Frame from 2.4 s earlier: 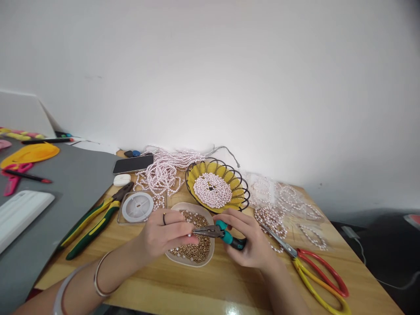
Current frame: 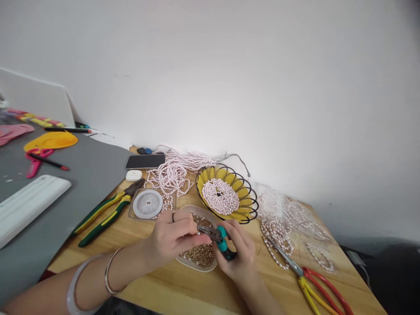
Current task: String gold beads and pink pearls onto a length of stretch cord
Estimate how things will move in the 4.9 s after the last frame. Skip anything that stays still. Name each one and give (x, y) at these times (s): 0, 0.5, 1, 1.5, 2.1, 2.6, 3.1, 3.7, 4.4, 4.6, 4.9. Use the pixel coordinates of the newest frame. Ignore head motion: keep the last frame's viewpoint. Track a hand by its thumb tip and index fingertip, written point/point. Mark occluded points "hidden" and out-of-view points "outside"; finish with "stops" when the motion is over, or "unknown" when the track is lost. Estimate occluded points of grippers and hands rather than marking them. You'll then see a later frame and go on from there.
teal-handled needle-nose pliers: (219, 236) (223, 232) (233, 235) (241, 275) (239, 281) (241, 281) (241, 281) (239, 281) (238, 279) (238, 277) (237, 273)
pink pearl on a thin gold wire: (198, 232) (198, 225) (197, 221) (207, 251) (208, 263) stops
left hand: (212, 239)/(190, 246) (209, 231)/(196, 234) (207, 226)/(198, 231) (218, 263)/(210, 259) (221, 278)/(213, 268) (221, 277)/(212, 268) (220, 280)/(212, 270) (221, 279)/(214, 269) (221, 280)/(212, 265) (219, 274)/(210, 262) (220, 274)/(206, 264)
right hand: (218, 239)/(215, 227) (222, 238)/(222, 221) (229, 238)/(227, 222) (258, 268)/(229, 308) (250, 265)/(239, 311) (251, 267)/(238, 308) (252, 268)/(242, 309) (250, 265)/(242, 311) (248, 267)/(237, 305) (245, 264)/(234, 298) (245, 264)/(230, 289)

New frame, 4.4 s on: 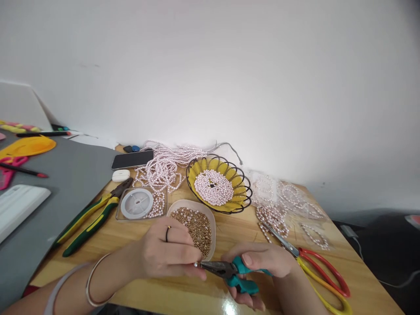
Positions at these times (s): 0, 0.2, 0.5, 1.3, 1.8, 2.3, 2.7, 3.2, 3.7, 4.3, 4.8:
teal-handled needle-nose pliers: (232, 270) (231, 268) (230, 264) (233, 258) (232, 255) (231, 249) (234, 248) (236, 254) (236, 250) (236, 248) (234, 245)
pink pearl on a thin gold wire: (196, 263) (196, 262) (197, 261) (203, 255) (199, 249) (199, 243) (199, 240) (202, 244) (202, 244) (203, 240) (201, 235)
left hand: (208, 277)/(201, 261) (206, 271)/(199, 258) (208, 270)/(195, 260) (212, 278)/(203, 245) (210, 270)/(204, 243) (208, 247)/(203, 243) (207, 242)/(201, 242) (209, 247)/(203, 244) (209, 244)/(203, 243) (208, 249)/(206, 241) (205, 235)/(210, 236)
right hand: (241, 257)/(232, 295) (237, 255)/(229, 289) (236, 255)/(224, 281) (240, 253)/(225, 277) (240, 255)/(226, 272) (240, 254)/(219, 256) (244, 252)/(222, 254) (245, 252)/(230, 268) (245, 254)/(231, 263) (243, 252)/(230, 256) (243, 250)/(224, 248)

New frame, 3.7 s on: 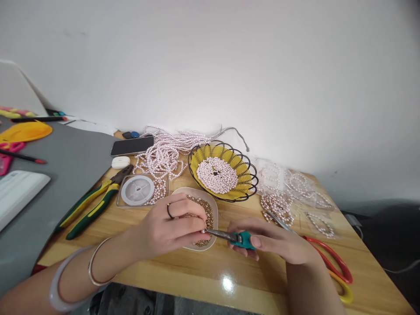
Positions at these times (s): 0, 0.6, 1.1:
left hand: (210, 233)/(204, 230) (209, 237)/(207, 229) (206, 223)/(212, 224)
right hand: (248, 242)/(233, 250) (247, 240)/(231, 243) (247, 239)/(226, 235)

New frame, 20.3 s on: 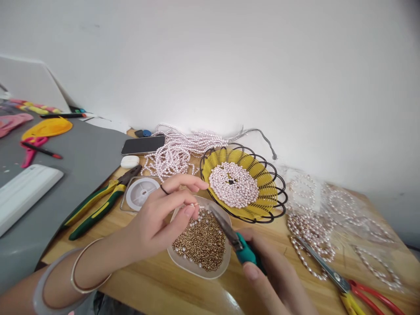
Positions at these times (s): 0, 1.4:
teal-handled needle-nose pliers: (240, 248) (260, 241)
pink pearl on a thin gold wire: (196, 206) (223, 250)
left hand: (192, 205)/(197, 221) (221, 256)/(219, 249)
right hand: (245, 270)/(236, 232) (276, 300)/(235, 264)

